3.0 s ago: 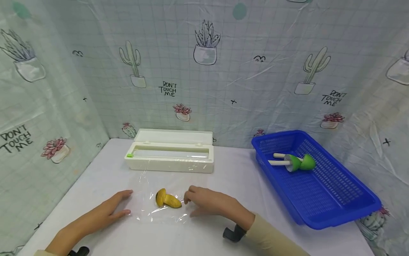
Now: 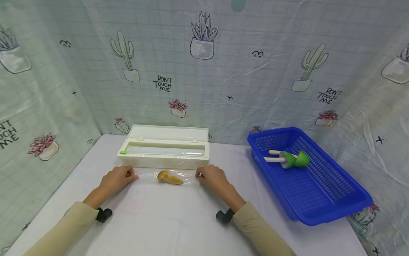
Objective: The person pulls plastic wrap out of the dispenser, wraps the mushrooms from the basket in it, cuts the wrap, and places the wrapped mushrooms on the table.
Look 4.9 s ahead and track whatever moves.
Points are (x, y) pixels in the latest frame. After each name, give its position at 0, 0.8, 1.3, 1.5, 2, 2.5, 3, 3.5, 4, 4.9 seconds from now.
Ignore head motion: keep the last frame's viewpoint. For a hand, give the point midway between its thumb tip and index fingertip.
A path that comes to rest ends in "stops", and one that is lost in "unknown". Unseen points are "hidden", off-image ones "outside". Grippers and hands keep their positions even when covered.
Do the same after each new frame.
clear plastic wrap sheet: (167, 176) (161, 180) (152, 179) stops
green slide cutter: (123, 152) (123, 152) (123, 152) (123, 152) (123, 152) (121, 153) (121, 153) (163, 155) (206, 158) hidden
left hand: (132, 179) (120, 158) (125, 152) (126, 152) (124, 152) (123, 153) (122, 153) (125, 151) (127, 152) (128, 154)
right hand: (197, 179) (194, 177) (189, 175) (180, 169) (139, 159) (120, 156) (119, 154) (134, 153) (204, 159) (191, 170)

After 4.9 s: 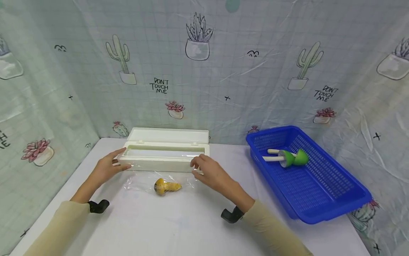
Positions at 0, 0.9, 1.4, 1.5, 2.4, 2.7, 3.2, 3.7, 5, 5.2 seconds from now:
yellow toy mushroom: (167, 187) (162, 183) (169, 182) (169, 182) (166, 178) (167, 180) (170, 180) (170, 182) (172, 184) (174, 177)
clear plastic wrap sheet: (163, 183) (159, 181) (167, 183) (168, 183) (167, 181) (168, 180) (170, 181) (170, 183) (172, 182) (174, 177)
left hand: (126, 157) (148, 184) (158, 203) (160, 200) (167, 178) (167, 176) (168, 179) (164, 178) (171, 185) (172, 176)
right hand: (190, 171) (163, 183) (178, 175) (184, 173) (174, 184) (173, 188) (178, 183) (175, 182) (176, 183) (178, 177)

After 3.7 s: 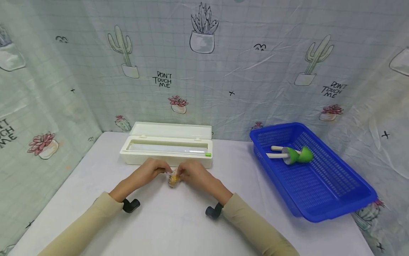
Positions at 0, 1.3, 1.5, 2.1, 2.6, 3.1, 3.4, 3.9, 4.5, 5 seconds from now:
yellow toy mushroom: (173, 178) (175, 180) (177, 173) (180, 172) (185, 170) (187, 170) (186, 172) (191, 171) (190, 171) (185, 173)
clear plastic wrap sheet: (173, 178) (175, 178) (177, 173) (180, 172) (184, 170) (186, 170) (186, 172) stops
left hand: (167, 173) (174, 181) (175, 172) (175, 170) (182, 172) (180, 178) (181, 180) (182, 167) (182, 168) (177, 167)
right hand: (178, 178) (179, 179) (181, 173) (184, 175) (188, 171) (189, 172) (186, 175) (184, 173) (183, 174) (187, 176)

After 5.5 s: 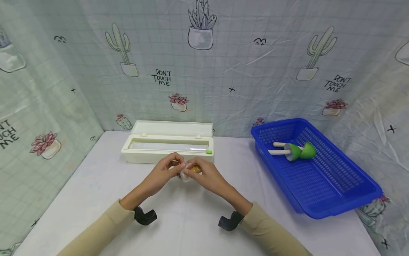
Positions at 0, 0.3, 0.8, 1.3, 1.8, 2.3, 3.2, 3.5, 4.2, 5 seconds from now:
yellow toy mushroom: (190, 169) (188, 169) (193, 170) (194, 164) (198, 168) (211, 169) (229, 163) (234, 158) (233, 146) (233, 143)
clear plastic wrap sheet: (186, 171) (187, 172) (189, 172) (193, 164) (198, 168) (211, 169) (229, 163) (234, 158) (233, 146) (233, 143)
left hand: (184, 166) (185, 167) (186, 166) (186, 165) (192, 167) (208, 167) (227, 160) (230, 156) (229, 143) (228, 140)
right hand: (183, 171) (186, 171) (188, 172) (192, 166) (199, 170) (213, 172) (234, 168) (239, 162) (237, 150) (237, 146)

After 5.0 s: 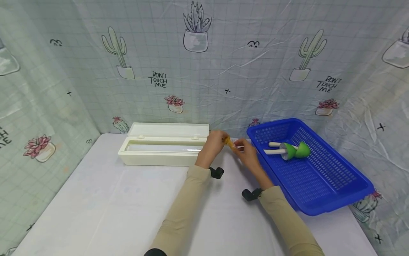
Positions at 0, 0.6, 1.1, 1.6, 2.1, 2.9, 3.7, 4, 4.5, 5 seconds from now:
yellow toy mushroom: (229, 143) (228, 148) (228, 147) (226, 149) (224, 150) hidden hidden hidden hidden hidden
clear plastic wrap sheet: (229, 143) (228, 148) (228, 147) (226, 149) (224, 150) hidden hidden hidden hidden hidden
clear plastic wrap sheet: hidden hidden hidden hidden hidden (169, 152) (162, 150) (161, 150) (162, 147) (165, 146)
left hand: (225, 140) (223, 142) (224, 142) (220, 141) (190, 143) (145, 148) (134, 151) (134, 151) (135, 144) (136, 146)
right hand: (234, 147) (232, 151) (232, 151) (230, 150) (224, 149) (195, 151) (185, 152) (185, 149) (185, 145) (190, 143)

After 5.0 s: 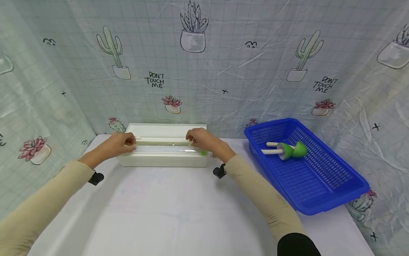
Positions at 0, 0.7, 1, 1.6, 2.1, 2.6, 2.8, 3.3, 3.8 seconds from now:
left hand: (133, 147) (132, 145) (131, 144) (131, 143) (131, 141) (127, 140) (126, 139) (123, 138) (120, 135)
right hand: (188, 143) (191, 143) (191, 141) (189, 141) (189, 140) (189, 138) (190, 136) (190, 134) (189, 131)

